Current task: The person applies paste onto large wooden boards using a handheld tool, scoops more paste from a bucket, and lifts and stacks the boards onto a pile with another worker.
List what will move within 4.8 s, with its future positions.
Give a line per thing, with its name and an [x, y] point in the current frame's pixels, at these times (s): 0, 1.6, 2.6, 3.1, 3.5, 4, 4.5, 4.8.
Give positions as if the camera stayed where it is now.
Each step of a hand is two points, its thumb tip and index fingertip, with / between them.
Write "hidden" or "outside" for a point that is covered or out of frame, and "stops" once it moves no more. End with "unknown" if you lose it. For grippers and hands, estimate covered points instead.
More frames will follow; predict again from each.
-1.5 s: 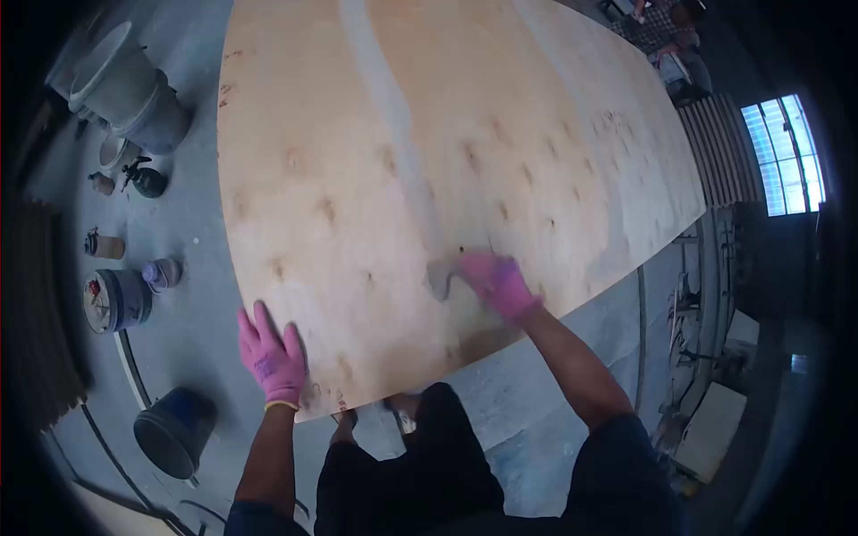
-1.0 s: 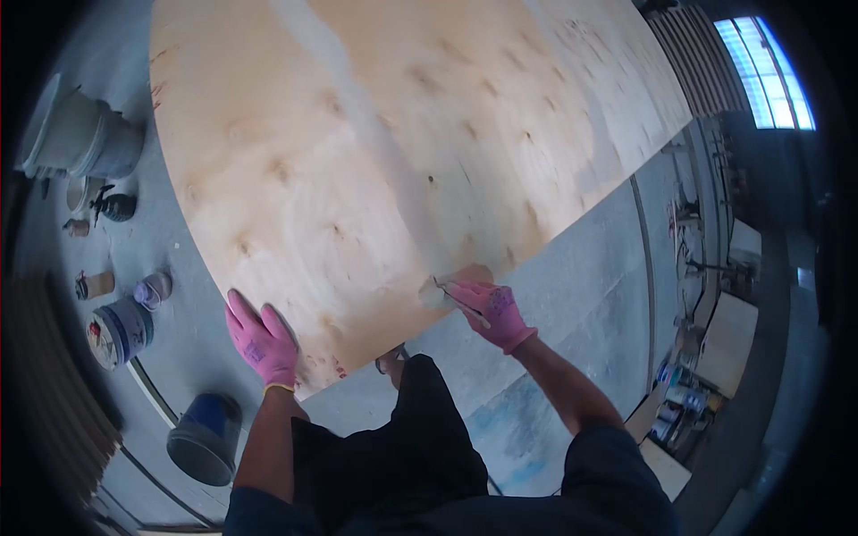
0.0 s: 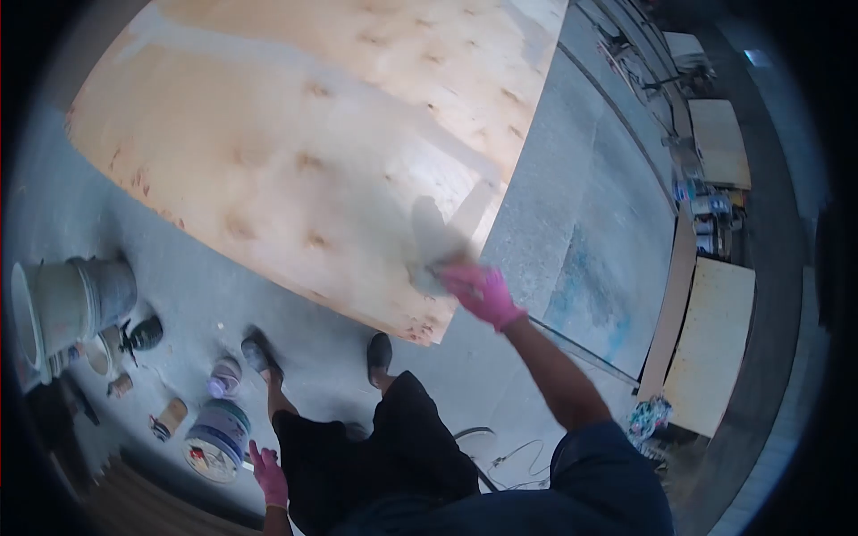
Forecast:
putty scraper: [440, 271] [83, 101] hidden hidden hidden hidden hidden hidden
right hand: [453, 289]/[441, 272] [73, 129]/[82, 104] unknown

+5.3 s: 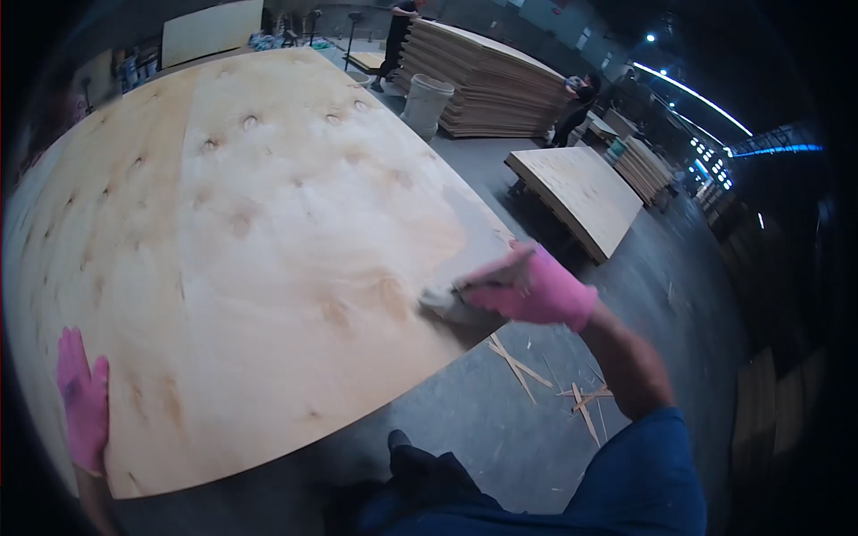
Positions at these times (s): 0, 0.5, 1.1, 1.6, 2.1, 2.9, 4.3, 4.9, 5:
putty scraper: [472, 292] [231, 86] [171, 151] [180, 249] [160, 455] [69, 196] hidden hidden hidden
left hand: [97, 368]/[73, 332] [40, 333]/[25, 315] [42, 334]/[25, 311] unknown
right hand: [474, 296]/[463, 277] [231, 69]/[229, 76] [172, 144]/[174, 141] [176, 236]/[182, 229] [163, 461]/[156, 440] [64, 180]/[72, 180] unknown

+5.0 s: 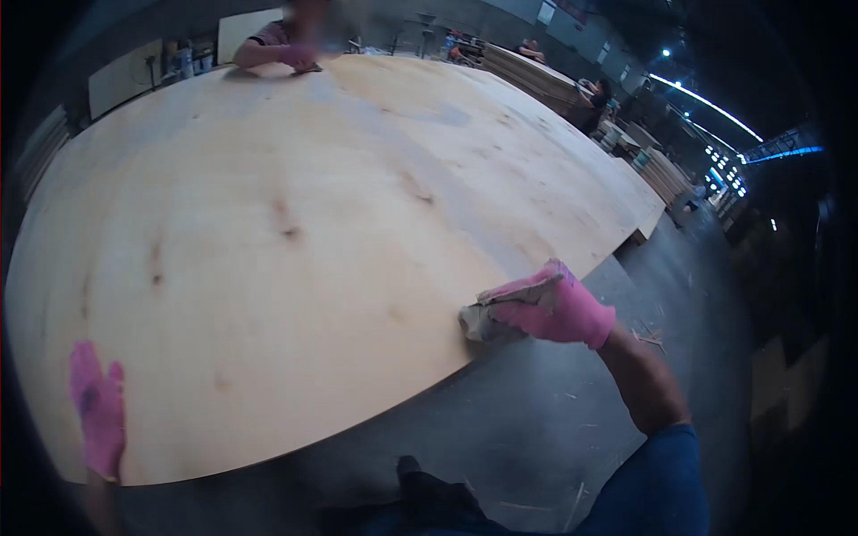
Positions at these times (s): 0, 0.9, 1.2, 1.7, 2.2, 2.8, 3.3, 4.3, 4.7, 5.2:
putty scraper: [499, 311] [152, 280] [120, 157] [128, 155] [83, 323] [77, 450] hidden hidden hidden hidden
right hand: [502, 311]/[489, 301] [142, 277]/[154, 271] [118, 142]/[122, 147] [123, 153]/[138, 133] [80, 320]/[83, 310] [78, 461]/[76, 444] unknown

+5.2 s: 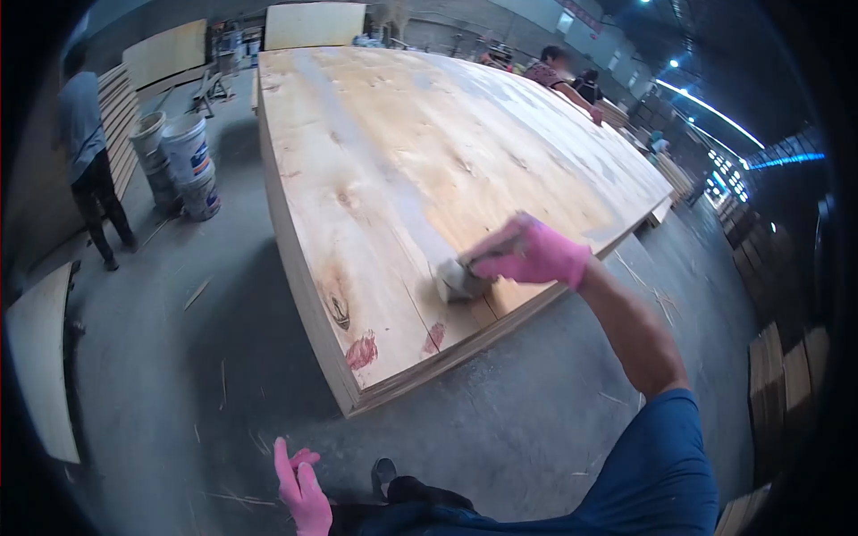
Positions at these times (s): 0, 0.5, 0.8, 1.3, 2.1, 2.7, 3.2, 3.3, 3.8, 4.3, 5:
putty scraper: [469, 271] [418, 270] [416, 228] [370, 306] [491, 258] [295, 135] [302, 31] [312, 29] [337, 48] [295, 37] [178, 84]
left hand: [300, 467]/[280, 442] [220, 445]/[212, 420] [213, 438]/[215, 428] [193, 343]/[204, 349] [216, 257]/[222, 267] [225, 224]/[236, 221] [203, 118]/[208, 118] [212, 106]/[217, 106] [261, 91]/[266, 93] [287, 88]/[293, 94] [269, 93]/[272, 102]
right hand: [481, 267]/[470, 256] [427, 274]/[423, 268] [417, 215]/[438, 211] [373, 308]/[379, 295] [491, 254]/[505, 263] [294, 129]/[307, 135] [303, 24]/[308, 28] [312, 23]/[318, 26] [334, 45]/[346, 46] [293, 36]/[298, 39] [177, 80]/[174, 84]

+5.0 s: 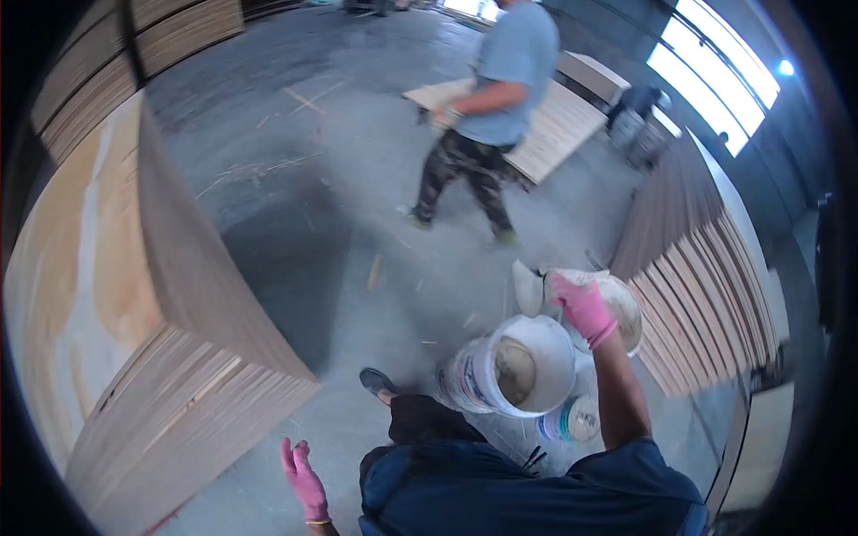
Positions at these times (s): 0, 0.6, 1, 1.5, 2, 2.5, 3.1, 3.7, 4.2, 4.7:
left hand: [295, 452]/[285, 441] [195, 404]/[186, 392] [174, 384]/[170, 407] [177, 381]/[176, 410] [176, 379]/[175, 407] [176, 380]/[177, 409] [147, 381]/[153, 412] [197, 535]/[181, 520] outside/[181, 534] unknown
right hand: [552, 286]/[544, 274] [300, 289]/[292, 279] [119, 295]/[109, 299] [110, 291]/[105, 300] [105, 290]/[100, 302] [107, 292]/[101, 302] [72, 297]/[77, 307] [84, 480]/[73, 463] [134, 440]/[109, 400] [132, 423]/[114, 398]

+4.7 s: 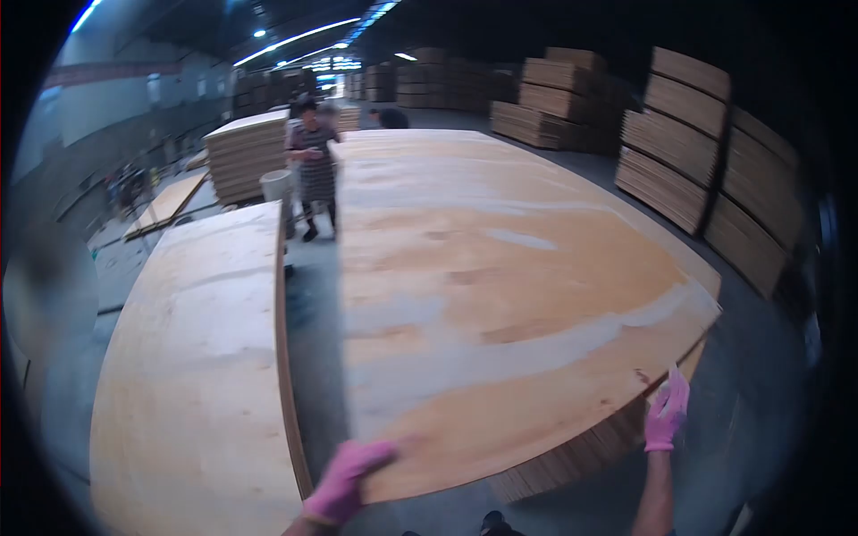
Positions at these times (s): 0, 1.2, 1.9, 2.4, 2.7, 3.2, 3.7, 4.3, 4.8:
large plywood sheet: [476, 248] [326, 318] [178, 456] [183, 471] [194, 478] [261, 441] stops
left hand: [372, 451]/[394, 449] [356, 528]/[362, 526] outside outside outside outside outside outside outside
right hand: [670, 389]/[674, 375] [353, 494]/[341, 470] [337, 454]/[335, 446] outside/[324, 534] outside/[320, 533] outside outside outside outside

